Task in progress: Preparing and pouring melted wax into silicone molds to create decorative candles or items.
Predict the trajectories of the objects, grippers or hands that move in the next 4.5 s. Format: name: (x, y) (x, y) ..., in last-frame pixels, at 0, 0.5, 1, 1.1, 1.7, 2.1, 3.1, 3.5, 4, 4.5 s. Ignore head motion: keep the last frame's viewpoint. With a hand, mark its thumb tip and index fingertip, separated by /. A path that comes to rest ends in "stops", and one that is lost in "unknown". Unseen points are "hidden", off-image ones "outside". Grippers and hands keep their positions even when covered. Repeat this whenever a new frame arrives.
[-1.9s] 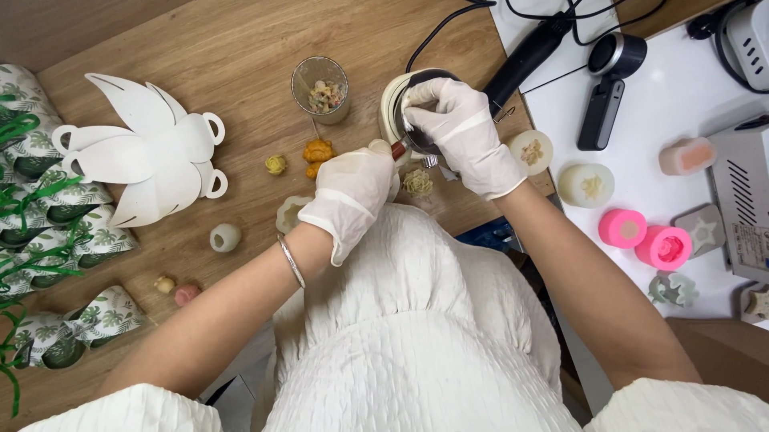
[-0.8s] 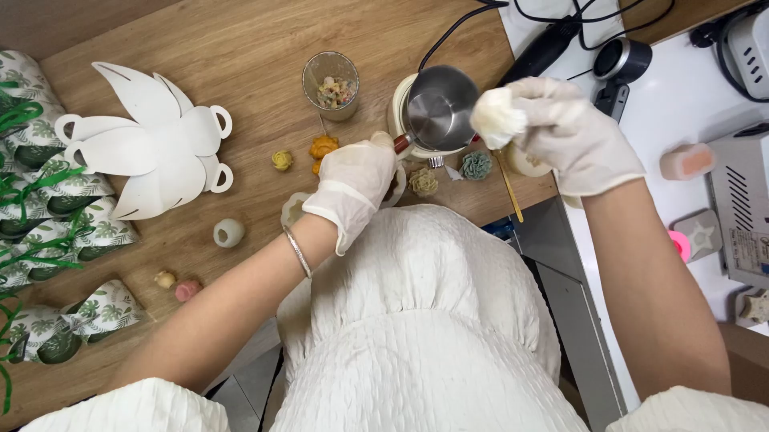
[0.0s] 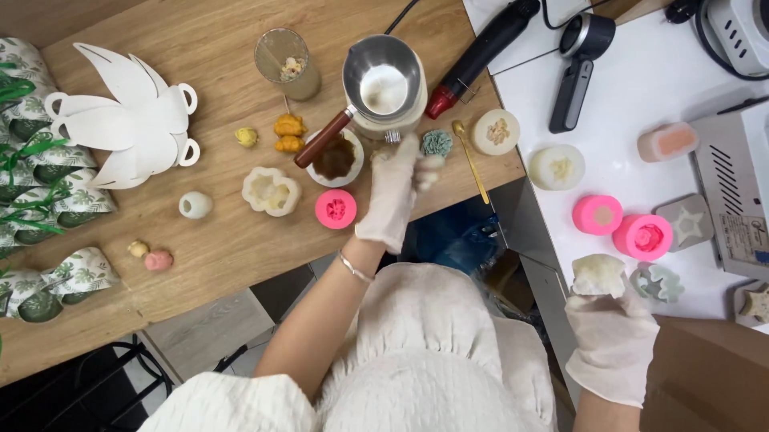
crumpled white tissue: (597, 276) (588, 345) (592, 316) (578, 299) hidden hidden hidden hidden hidden hidden
orange wax pieces: (288, 133) (288, 133) (288, 133) (288, 133) (288, 133) (288, 133) (288, 133) (288, 133) (298, 165) (305, 91)
left hand: (413, 139)/(422, 153) (398, 155)/(404, 157) (365, 124)/(369, 121) (361, 123)/(366, 118) unknown
right hand: (620, 278)/(617, 265) (587, 342)/(589, 326) (600, 321)/(598, 309) (595, 302)/(590, 290) (453, 249)/(454, 243) (453, 273)/(457, 268) (426, 227)/(423, 210) (433, 207)/(421, 204) (434, 204)/(421, 206) (436, 195)/(423, 196)

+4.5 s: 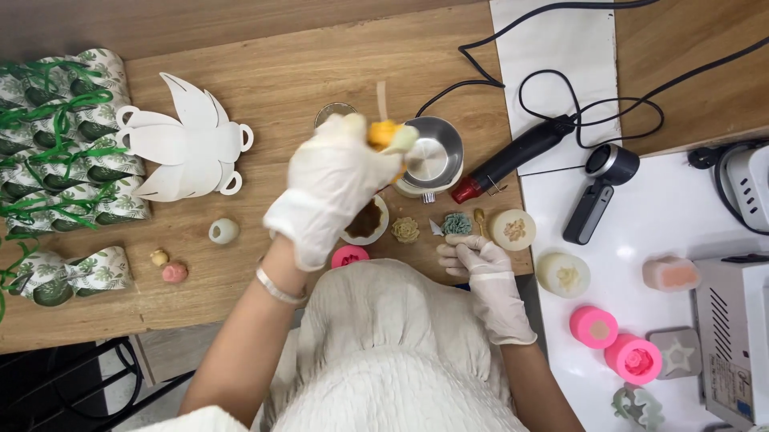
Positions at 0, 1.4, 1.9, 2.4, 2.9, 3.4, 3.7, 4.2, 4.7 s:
orange wax pieces: (383, 134) (418, 151) (414, 158) (425, 145) (438, 130) (439, 136) (449, 134) (450, 125) (444, 124)
left hand: (412, 140)/(364, 147) (415, 137)/(408, 128) (431, 131)/(408, 126) (308, 181)/(311, 182) (284, 228)/(283, 216) (295, 242)/(307, 221) (294, 243)/(306, 221) stops
right hand: (462, 244)/(450, 239) (472, 247)/(463, 242) (472, 245)/(463, 240) (469, 196)/(482, 176) (453, 122)/(450, 116) (461, 118)/(461, 110) (466, 115)/(474, 112) (475, 108)/(484, 106) (451, 130)/(458, 126)

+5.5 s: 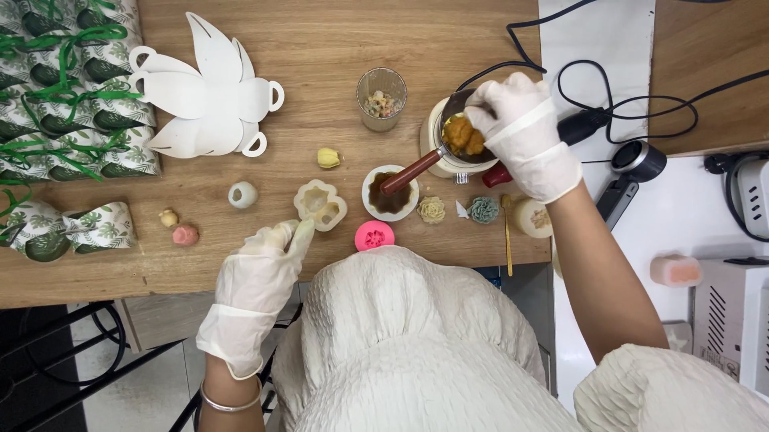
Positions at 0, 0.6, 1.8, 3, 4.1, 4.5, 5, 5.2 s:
steel melting pot with wooden handle: (466, 126) (466, 126) (461, 69) (458, 23) stops
cream electric wax heater: (453, 158) (453, 158) (444, 101) (446, 62) stops
orange wax pieces: (463, 134) (466, 126) (453, 78) (451, 36) stops
small white scraper: (461, 210) (461, 210) (461, 210) (461, 210) hidden hidden (419, 117) (412, 113)
left hand: (287, 250)/(305, 217) (302, 246)/(321, 219) (314, 291)/(321, 263) (317, 277)/(273, 230) (380, 245)/(334, 206) (354, 239)/(328, 220) (342, 241)/(330, 232) (342, 241)/(330, 234)
right hand: (470, 110)/(477, 105) (477, 178)/(478, 165) (478, 117)/(463, 114) (463, 197)/(472, 186) (448, 191)/(458, 186) (469, 180)/(472, 173) (418, 130)/(419, 125) (412, 132)/(411, 126)

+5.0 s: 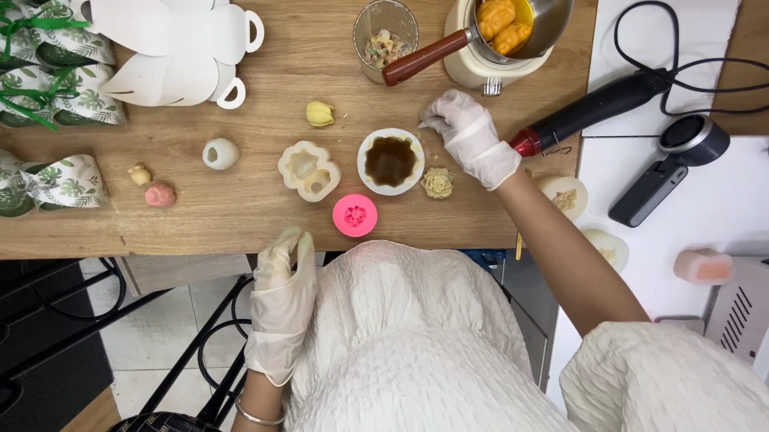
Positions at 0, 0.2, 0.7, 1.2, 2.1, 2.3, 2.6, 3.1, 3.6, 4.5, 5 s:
small white scraper: (424, 125) (414, 120) (410, 139) (409, 143) (411, 119) (408, 125) (408, 142) (408, 134) (410, 149) (400, 58) (440, 110)
left hand: (310, 248)/(299, 235) (311, 248)/(299, 236) (317, 242)/(311, 234) (430, 205)/(403, 178) (443, 202)/(410, 205) (441, 192)/(410, 203) (451, 188)/(397, 155) (451, 182)/(400, 153) (441, 186)/(396, 154) (394, 102)/(396, 62) (365, 112)/(373, 76)
right hand: (429, 121)/(430, 116) (422, 122)/(421, 115) (426, 138)/(412, 135) (424, 142)/(408, 135) (419, 122)/(407, 115) (417, 129)/(406, 123) (423, 143)/(409, 135) (418, 134)/(408, 125) (424, 155)/(412, 142) (416, 67)/(402, 47) (435, 70)/(416, 71)

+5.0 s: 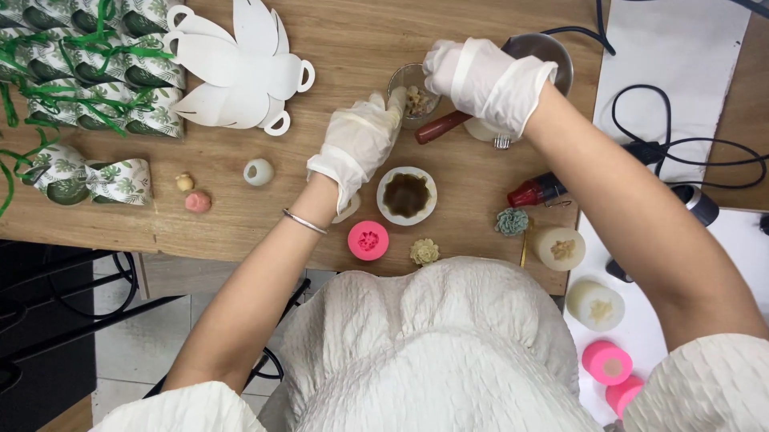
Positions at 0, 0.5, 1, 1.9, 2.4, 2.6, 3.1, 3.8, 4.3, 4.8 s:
small white scraper: (458, 125) (492, 174) (441, 169) hidden hidden (451, 186) (421, 114) (466, 220) (419, 176) (427, 181)
left hand: (385, 124)/(394, 90) (389, 176)/(367, 133) (435, 230)/(417, 210) (447, 207)/(433, 178) (451, 214)/(442, 182) (447, 231)/(448, 191) (374, 165)/(393, 110) (426, 246)/(372, 180) (425, 243)/(375, 179) (427, 236)/(379, 178)
right hand: (454, 87)/(436, 87) (500, 176)/(501, 154) (444, 167)/(443, 158) (452, 188)/(455, 189) (448, 189)/(444, 184) (457, 193)/(453, 184) (436, 114)/(432, 106) (475, 223)/(474, 215) (432, 172)/(421, 169) (434, 161)/(441, 158)

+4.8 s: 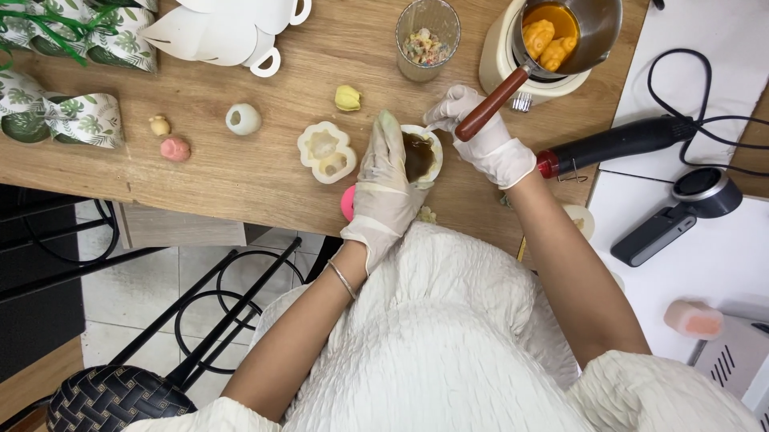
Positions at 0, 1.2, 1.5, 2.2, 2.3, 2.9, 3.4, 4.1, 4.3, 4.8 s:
small white scraper: (431, 127) (426, 124) (424, 121) (449, 153) (450, 156) (447, 151) (442, 136) (435, 132) (435, 127) (437, 120)
left hand: (427, 182)/(386, 111) (421, 128)/(399, 119) (418, 125)/(396, 124) (398, 126)/(397, 129) (398, 124)/(395, 126) (427, 43)/(389, 69) (419, 45)/(406, 27) (298, 87)/(290, 76) (290, 95)/(283, 86) (286, 97)/(281, 95)
right hand: (441, 106)/(449, 103) (425, 121)/(424, 119) (427, 115)/(426, 113) (460, 145)/(457, 146) (461, 148)/(457, 148) (459, 147)/(457, 144) (453, 132)/(445, 127) (452, 126)/(438, 122) (449, 121)/(437, 120) (444, 114)/(438, 112)

